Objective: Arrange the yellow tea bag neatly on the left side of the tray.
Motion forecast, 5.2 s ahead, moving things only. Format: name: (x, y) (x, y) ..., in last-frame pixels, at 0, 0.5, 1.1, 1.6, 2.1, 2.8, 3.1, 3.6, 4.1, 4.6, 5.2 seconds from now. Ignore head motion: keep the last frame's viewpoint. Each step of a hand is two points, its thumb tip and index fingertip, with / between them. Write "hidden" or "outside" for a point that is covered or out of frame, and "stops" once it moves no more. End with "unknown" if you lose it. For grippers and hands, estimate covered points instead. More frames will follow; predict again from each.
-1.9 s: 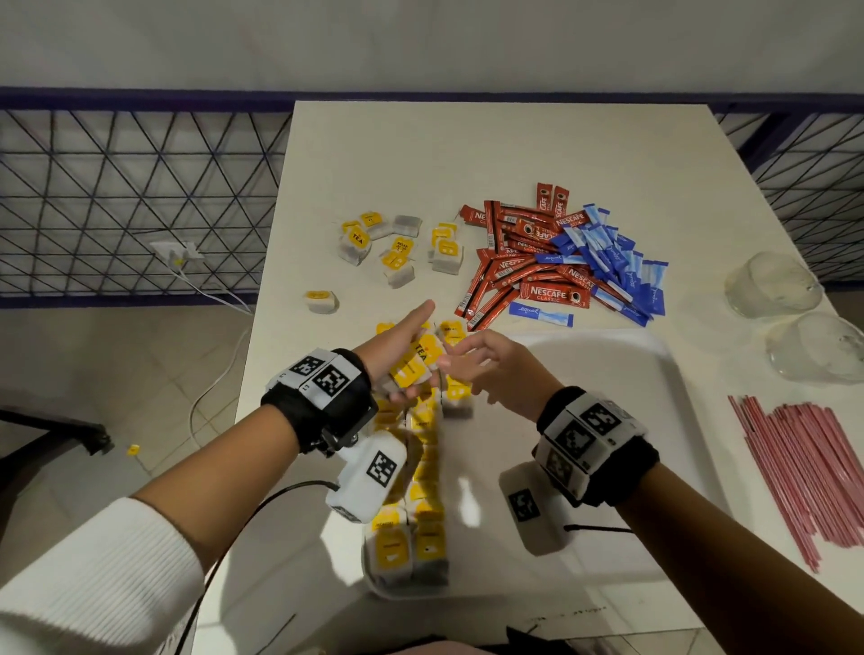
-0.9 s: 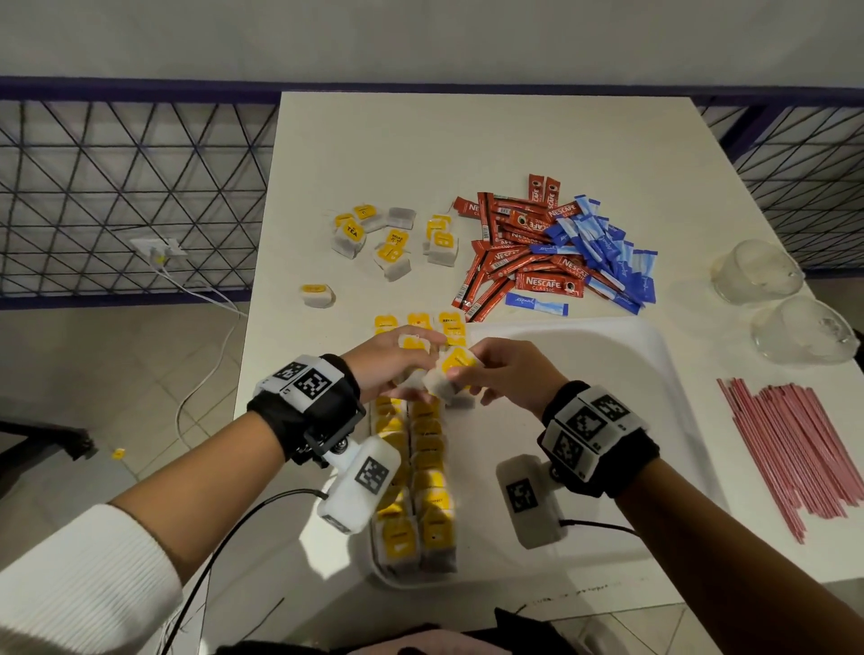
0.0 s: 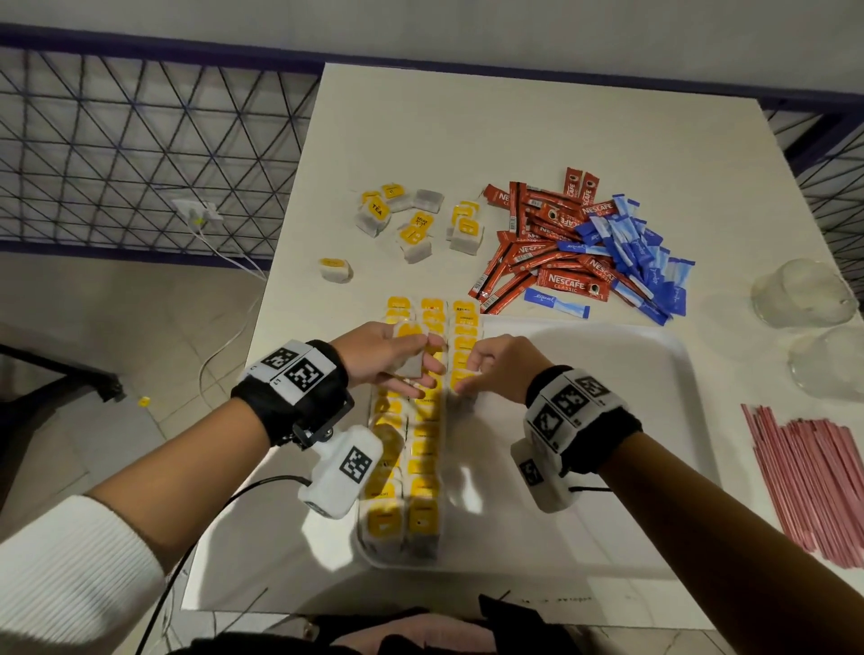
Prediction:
yellow-tagged tea bag: (463, 386) (489, 398) (468, 391) (463, 386) (464, 388) hidden hidden hidden hidden hidden hidden
yellow-tagged tea bag: (409, 335) (432, 343) (449, 363) (438, 341) (458, 341) (469, 418) (463, 403) stops
yellow-tagged tea bag: (416, 249) (416, 249) (416, 249) (416, 249) (416, 249) (416, 249) (416, 249) (416, 249) (416, 249) (416, 245) (398, 229)
left hand: (431, 334)/(448, 346) (465, 358)/(462, 372) (468, 380)/(458, 368) (452, 351)/(440, 338) (471, 354)/(439, 359) (480, 415)/(454, 419) (458, 391)/(451, 368) (468, 414)/(448, 377) (409, 236)/(397, 235) (423, 244)/(397, 234) (398, 216)/(384, 214)
right hand: (451, 386)/(466, 370) (477, 387)/(490, 386) (465, 387)/(473, 385) (467, 378)/(481, 376) (469, 350)/(475, 344) (471, 408)/(481, 413) (476, 388)/(477, 392) (478, 384)/(481, 384) (482, 233)/(490, 215) (459, 231)/(468, 205) (454, 233)/(463, 222)

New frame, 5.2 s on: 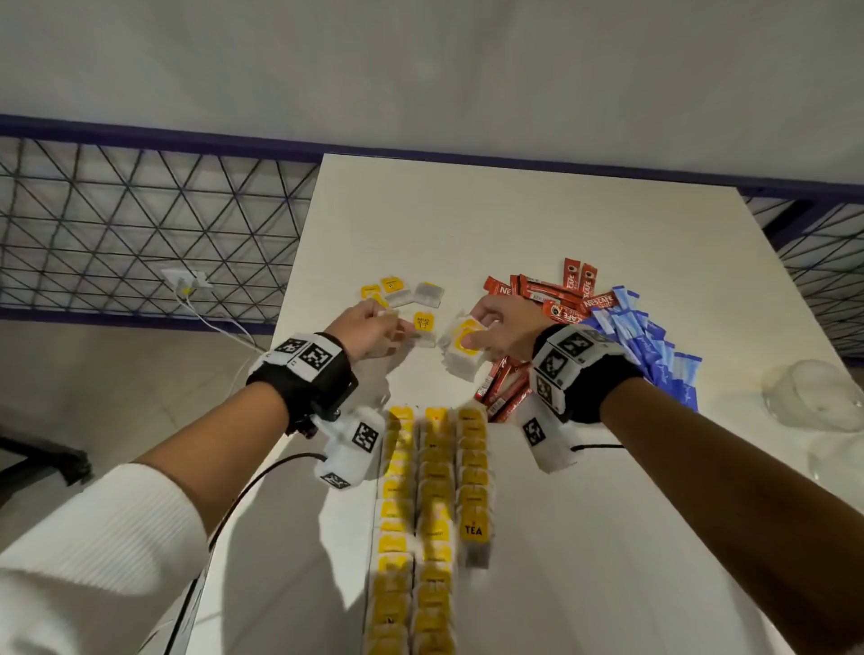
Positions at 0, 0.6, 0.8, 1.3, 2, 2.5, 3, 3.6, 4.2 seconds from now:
yellow-tagged tea bag: (464, 351) (381, 436) (379, 450) (423, 499) (497, 576) (474, 590) (476, 554) (477, 548) (484, 592)
yellow-tagged tea bag: (466, 331) (361, 428) (342, 429) (378, 470) (455, 572) (387, 587) (384, 565) (386, 556) (431, 551)
yellow-tagged tea bag: (401, 339) (351, 456) (336, 474) (373, 528) hidden hidden hidden hidden hidden
left hand: (400, 321)/(386, 323) (381, 390)/(405, 405) (364, 445)/(374, 414) (421, 487)/(416, 459) (506, 568)/(494, 572) (427, 564)/(428, 586) (419, 551)/(419, 577) (426, 554)/(422, 574) (446, 568)/(466, 534)
right hand: (459, 340)/(467, 326) (364, 427)/(375, 394) (367, 442)/(391, 421) (421, 484)/(441, 482) (501, 577)/(515, 573) (474, 583)/(486, 586) (477, 540)/(488, 550) (479, 528)/(492, 537) (457, 543)/(469, 538)

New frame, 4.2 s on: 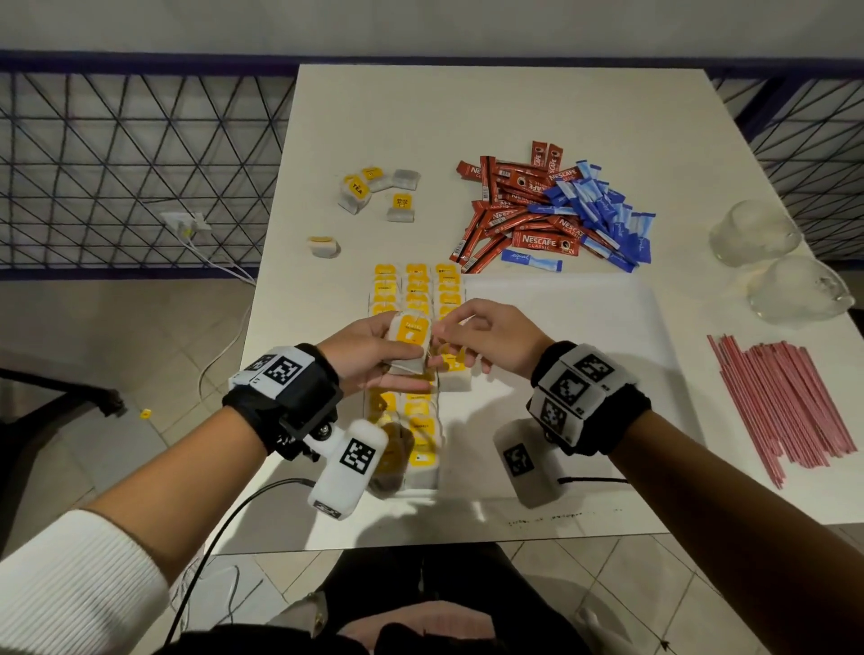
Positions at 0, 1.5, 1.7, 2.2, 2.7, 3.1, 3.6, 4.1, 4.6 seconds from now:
yellow-tagged tea bag: (410, 338) (461, 387) (467, 400) (469, 377) (476, 392) (465, 402) (456, 377) (456, 375) (466, 383)
yellow-tagged tea bag: hidden (419, 372) (426, 379) (422, 364) (439, 376) (398, 341) (380, 321) (400, 331) (459, 321)
left hand: (423, 353)/(439, 329) (453, 369)/(445, 369) (462, 383)/(457, 375) (456, 367)/(452, 371) (477, 384)/(460, 378) (421, 340)/(421, 333) (402, 328)/(405, 320) (404, 339)/(415, 327) (455, 329)/(447, 316)
right hand: (429, 324)/(440, 328) (483, 375)/(479, 377) (487, 338)/(491, 352) (462, 373)/(454, 376) (472, 378)/(478, 378) (460, 386)/(464, 387) (456, 360)/(460, 364) (455, 353)/(471, 345) (453, 316)/(462, 324)

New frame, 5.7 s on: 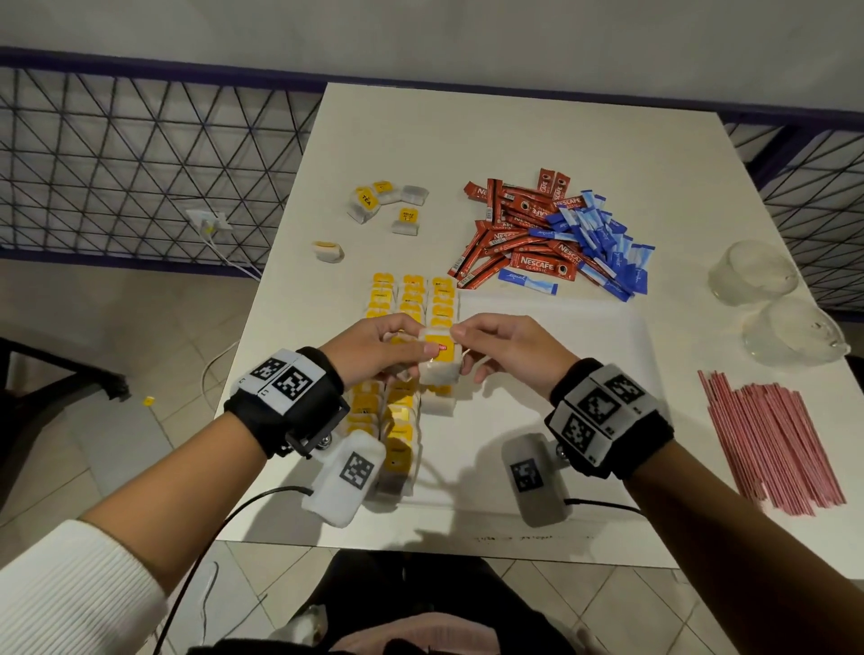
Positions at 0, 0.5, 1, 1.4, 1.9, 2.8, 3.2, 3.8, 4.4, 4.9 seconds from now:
yellow-tagged tea bag: (439, 357) (438, 368) (434, 418) (439, 402) (436, 413) hidden hidden hidden hidden hidden
yellow-tagged tea bag: hidden hidden (386, 358) (392, 361) (417, 388) (436, 408) stops
yellow-tagged tea bag: (406, 220) (406, 220) (406, 220) (406, 220) (406, 220) (406, 220) (406, 220) (406, 220) (408, 224) (413, 189)
left hand: (435, 348)/(424, 342) (436, 361)/(420, 359) (394, 352)/(403, 356) (398, 356)/(385, 370) (420, 382)/(423, 368) (429, 399)/(423, 385) (417, 385)/(412, 376) (325, 231)/(325, 228) (338, 253)/(337, 248) (375, 200)/(350, 178)
right hand: (448, 330)/(444, 339) (438, 364)/(441, 354) (431, 413)/(443, 408) (437, 391)/(445, 382) (444, 374)/(443, 353) (435, 401)/(449, 401) (435, 397)/(460, 391) (431, 226)/(441, 229) (401, 209)/(424, 210) (404, 190)/(422, 195)

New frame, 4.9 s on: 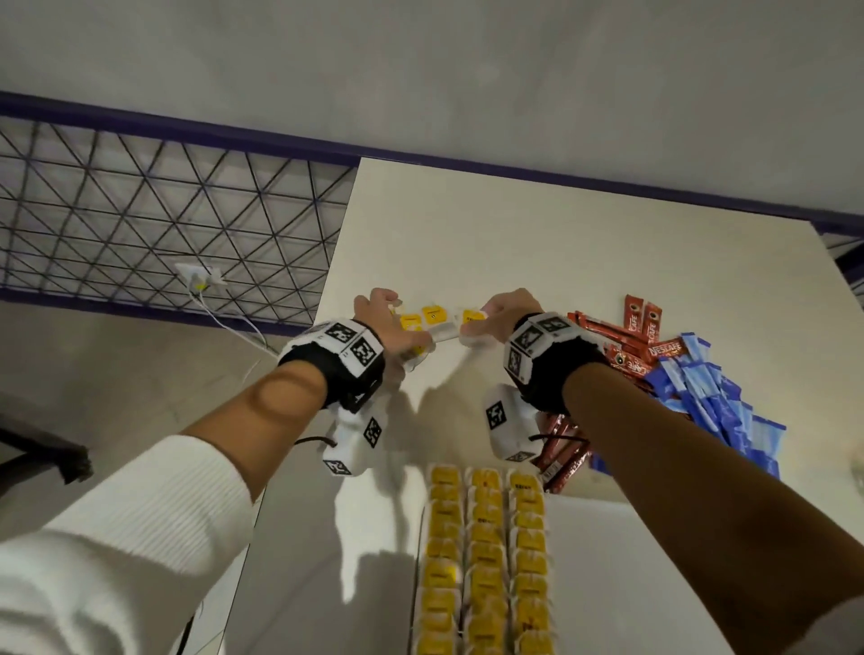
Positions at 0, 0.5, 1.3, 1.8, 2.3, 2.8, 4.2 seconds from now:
yellow-tagged tea bag: (474, 321) (472, 334) (434, 340) (398, 504) hidden hidden hidden
yellow-tagged tea bags: (413, 335) (410, 344) (372, 344) (373, 474) (428, 612) outside outside
yellow-tagged tea bag: (439, 321) (439, 321) (431, 321) (403, 474) (462, 583) (544, 648) outside
left hand: (427, 339)/(393, 300) (423, 354)/(407, 332) (373, 320)/(375, 309) (388, 397)/(435, 462) (438, 540)/(458, 527) (495, 612)/(476, 614) outside
right hand: (464, 325)/(483, 325) (463, 352)/(468, 340) (421, 337)/(432, 327) (379, 495)/(389, 468) (428, 593)/(480, 576) (537, 633)/(559, 634) outside

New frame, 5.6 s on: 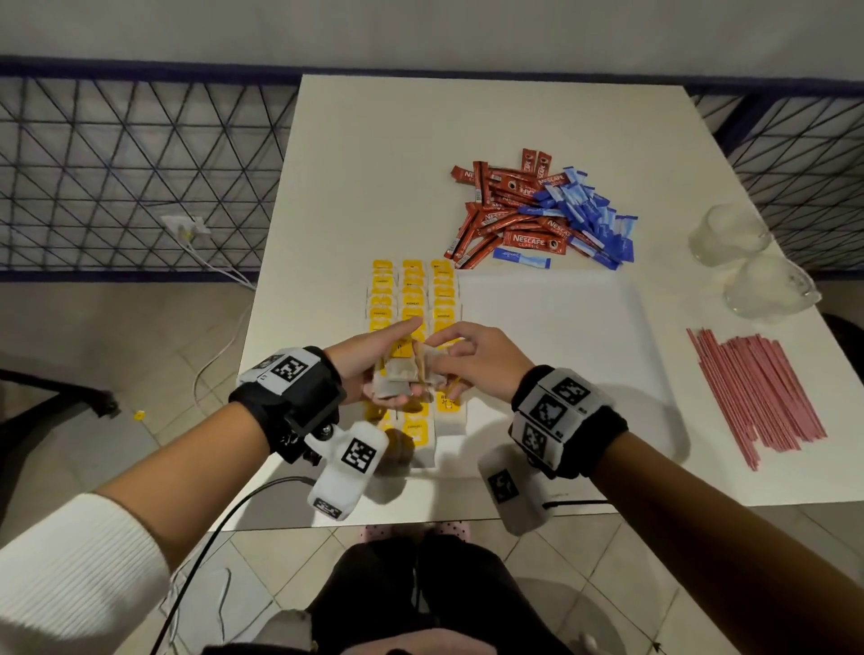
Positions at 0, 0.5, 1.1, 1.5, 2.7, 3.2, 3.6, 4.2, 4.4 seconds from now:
yellow-tagged tea bags: (396, 374) (394, 349) (405, 354) (394, 348) (422, 460) (409, 427) (407, 415) (397, 407) (397, 410)
left hand: (428, 317)/(437, 367) (436, 347)/(442, 328) (446, 329)/(439, 356) (423, 310)/(432, 331) (461, 453)/(447, 477) (431, 432)/(426, 430) (426, 421)/(421, 422) (424, 403)/(419, 399) (429, 375)/(431, 397)
right hand: (424, 365)/(423, 347) (431, 359)/(432, 339) (452, 343)/(464, 354) (452, 357)/(467, 356) (457, 421)/(471, 424) (454, 413)/(462, 410) (439, 441)/(461, 409) (439, 426)/(464, 370) (425, 397)/(437, 390)

